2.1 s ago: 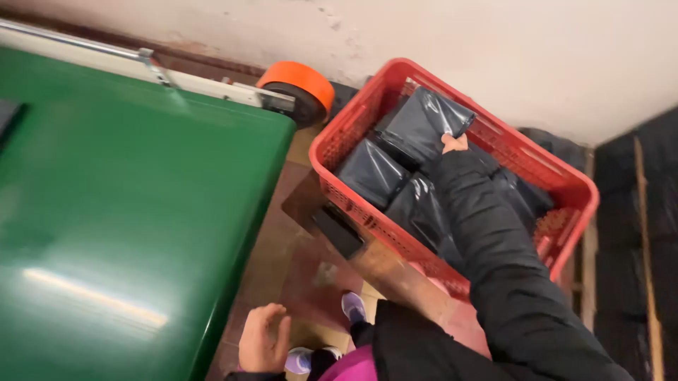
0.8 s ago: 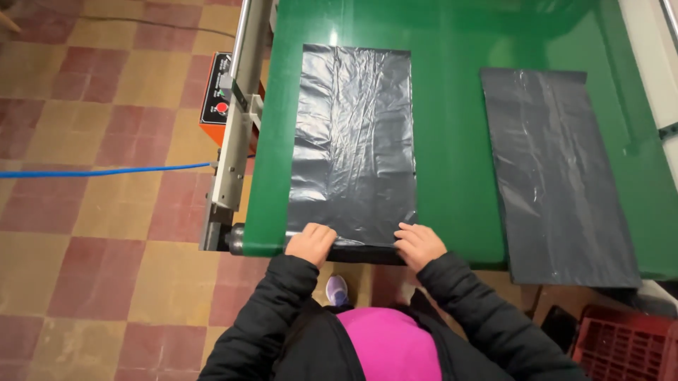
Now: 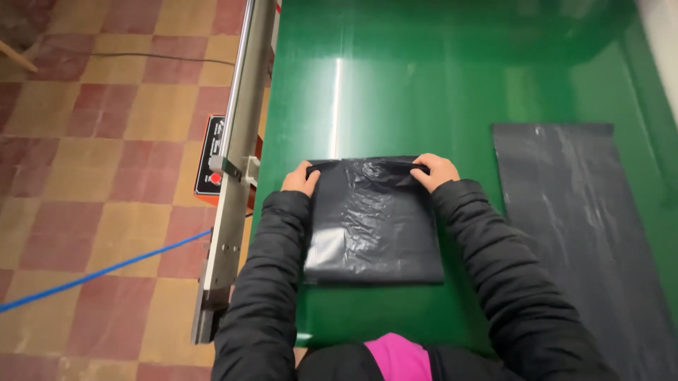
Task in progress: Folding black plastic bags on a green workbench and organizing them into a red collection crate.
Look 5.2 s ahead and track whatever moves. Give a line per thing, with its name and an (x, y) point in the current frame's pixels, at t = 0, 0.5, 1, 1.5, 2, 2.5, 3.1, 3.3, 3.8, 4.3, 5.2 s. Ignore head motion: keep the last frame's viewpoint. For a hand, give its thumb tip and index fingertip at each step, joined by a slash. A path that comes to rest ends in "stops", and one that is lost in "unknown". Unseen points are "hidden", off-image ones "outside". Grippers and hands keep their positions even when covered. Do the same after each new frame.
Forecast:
black plastic bag: (373, 220) (372, 214) (374, 235) (393, 252) (412, 245) (350, 223) stops
black plastic bag: (583, 243) (583, 243) (583, 243) (583, 243) (583, 243) (594, 236) (578, 205) (549, 177) (553, 165) (570, 176) (560, 240)
left hand: (318, 171)/(312, 166) (345, 183)/(335, 167) (292, 201)/(323, 200) (350, 303)/(345, 298) (394, 234)/(383, 229) (530, 326)/(557, 322) (531, 161)/(530, 154) (497, 124)/(491, 116) (526, 154)/(507, 144) (496, 151)/(481, 153) (529, 195)/(522, 224)
right hand: (413, 171)/(415, 164) (402, 171)/(402, 163) (420, 257)/(416, 256) (381, 309)/(372, 275) (432, 268)/(426, 260) (505, 354)/(498, 343) (644, 201)/(657, 181) (596, 148)/(601, 141) (563, 137)/(565, 130) (597, 208)/(595, 199) (544, 277)/(537, 266)

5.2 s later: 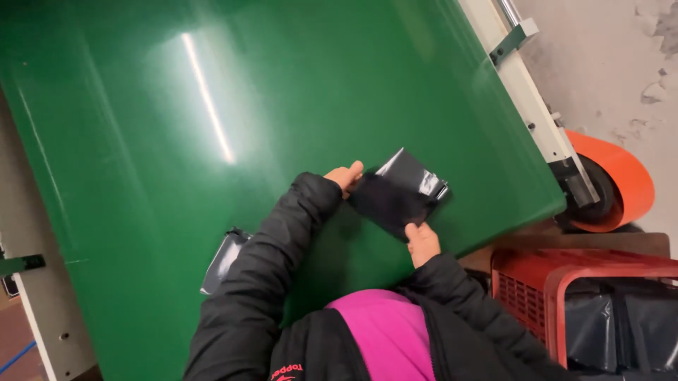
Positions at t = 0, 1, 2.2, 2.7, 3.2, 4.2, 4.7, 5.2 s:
black plastic bag: (225, 261) (301, 236) (465, 297) outside hidden hidden hidden hidden
black plastic bag: (398, 194) (271, 245) (519, 312) outside hidden hidden hidden hidden
black plastic bag: hidden hidden hidden hidden (162, 23) (162, 23) (142, 230) (148, 224)
left hand: (363, 162)/(369, 190) (244, 233)/(230, 224) (381, 282)/(384, 264) (398, 295)/(401, 287) (371, 298)/(362, 305) (205, 340)/(189, 311) (194, 321)/(185, 311) (167, 334)/(163, 327)
right hand: (409, 228)/(403, 220) (303, 249)/(303, 233) (536, 333)/(536, 326) outside unknown

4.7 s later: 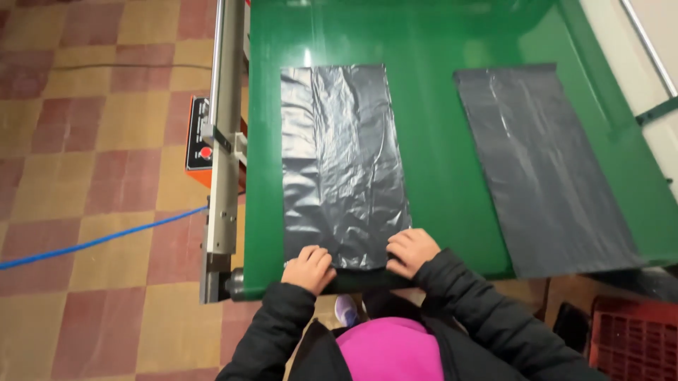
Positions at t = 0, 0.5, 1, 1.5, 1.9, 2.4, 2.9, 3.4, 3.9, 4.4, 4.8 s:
black plastic bag: (343, 167) (360, 162) (373, 165) (373, 156) (366, 165) (373, 183) (393, 191) (400, 192) (388, 187) stops
black plastic bag: (542, 169) (542, 169) (542, 169) (542, 169) (542, 169) (542, 169) (542, 169) (542, 169) (565, 151) (535, 156) (514, 148)
left hand: (332, 268)/(330, 255) (315, 270)/(313, 263) (324, 120)/(318, 118) (329, 114)/(316, 106) (294, 137)/(330, 142) (327, 211)/(320, 190) (371, 179)/(372, 191) (404, 180)/(390, 170) (551, 254)/(558, 246) (507, 113)/(498, 119) (466, 96)/(452, 93)
right hand: (392, 260)/(391, 246) (418, 260)/(410, 254) (412, 126)/(411, 121) (391, 119)/(393, 109) (404, 152)/(400, 146) (401, 210)/(396, 201) (395, 227)/(387, 215) (436, 238)/(432, 244) (555, 290)/(553, 277) (609, 128)/(619, 111) (565, 87)/(579, 64)

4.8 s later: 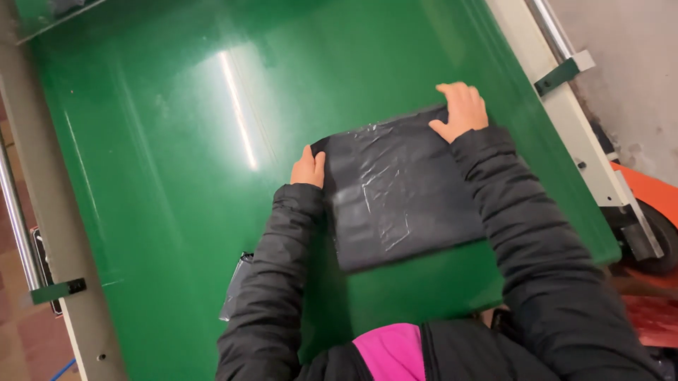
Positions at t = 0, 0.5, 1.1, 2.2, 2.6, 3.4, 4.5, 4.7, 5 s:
black plastic bag: (235, 286) (235, 286) (235, 286) (235, 286) (300, 297) (320, 283) outside outside hidden
black plastic bag: (400, 190) (385, 209) (401, 240) (443, 255) (290, 306) (314, 295) outside outside outside
left hand: (323, 153)/(310, 146) (317, 196)/(349, 195) (359, 292)/(357, 277) (410, 265)/(401, 255) (241, 328)/(229, 320) (287, 293)/(272, 283) outside outside outside
right hand: (431, 123)/(440, 92) (414, 162)/(410, 155) (428, 280)/(418, 269) (454, 274)/(454, 264) (316, 320)/(319, 289) (321, 315)/(335, 278) outside outside outside

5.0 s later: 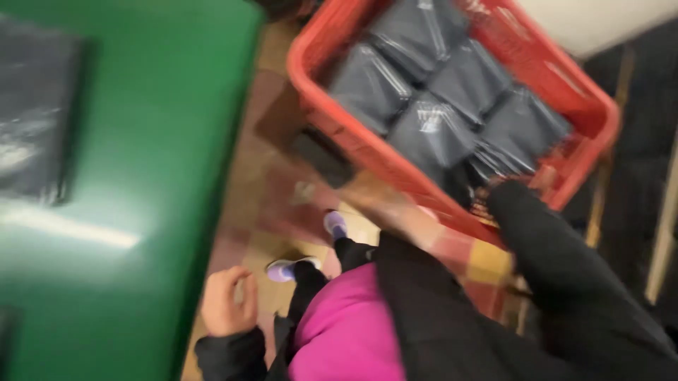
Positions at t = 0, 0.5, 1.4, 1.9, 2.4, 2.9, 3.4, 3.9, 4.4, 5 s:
black plastic bag: (34, 111) (34, 111) outside (0, 289) outside outside outside (67, 250) (26, 283) (17, 279)
black plastic bag: hidden (46, 92) (46, 92) (46, 92) (46, 92) (46, 92) (46, 92) (46, 92) (46, 92) (41, 67)
left hand: (251, 274)/(244, 269) (134, 354)/(75, 362) outside outside outside outside outside outside/(21, 292) outside (147, 161)/(139, 151)
right hand: (486, 193)/(486, 197) (172, 319)/(129, 311) (123, 319)/(112, 319) outside outside outside (29, 343)/outside (98, 274)/(103, 272) (118, 268)/(102, 252) (215, 91)/(191, 80)

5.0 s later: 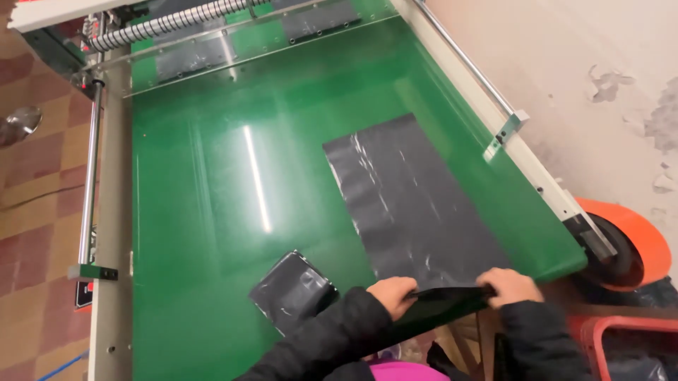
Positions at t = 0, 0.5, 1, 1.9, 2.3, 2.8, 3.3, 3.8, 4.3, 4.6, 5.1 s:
black plastic bag: (293, 293) (293, 293) (293, 293) (293, 293) (293, 293) (293, 293) (293, 293) (319, 268) (359, 300) outside outside
black plastic bag: (413, 210) (384, 193) (367, 196) (386, 209) (404, 238) (421, 239) (322, 265) (316, 261) (374, 301) outside outside
left hand: (411, 299)/(412, 288) (323, 171)/(323, 164) (333, 180)/(326, 179) (354, 254)/(348, 233) (384, 244)/(383, 251) (396, 221)/(380, 210) (290, 263)/(278, 252) (304, 253)/(290, 233) (361, 305)/(368, 288) (383, 325)/(385, 310) (399, 336)/(401, 321)
right hand: (487, 296)/(477, 277) (406, 140)/(408, 133) (376, 151)/(375, 143) (407, 233)/(401, 223) (391, 282)/(384, 264) (434, 258)/(429, 243) (352, 278)/(363, 270) (324, 273)/(339, 259) (390, 318)/(396, 288) outside outside

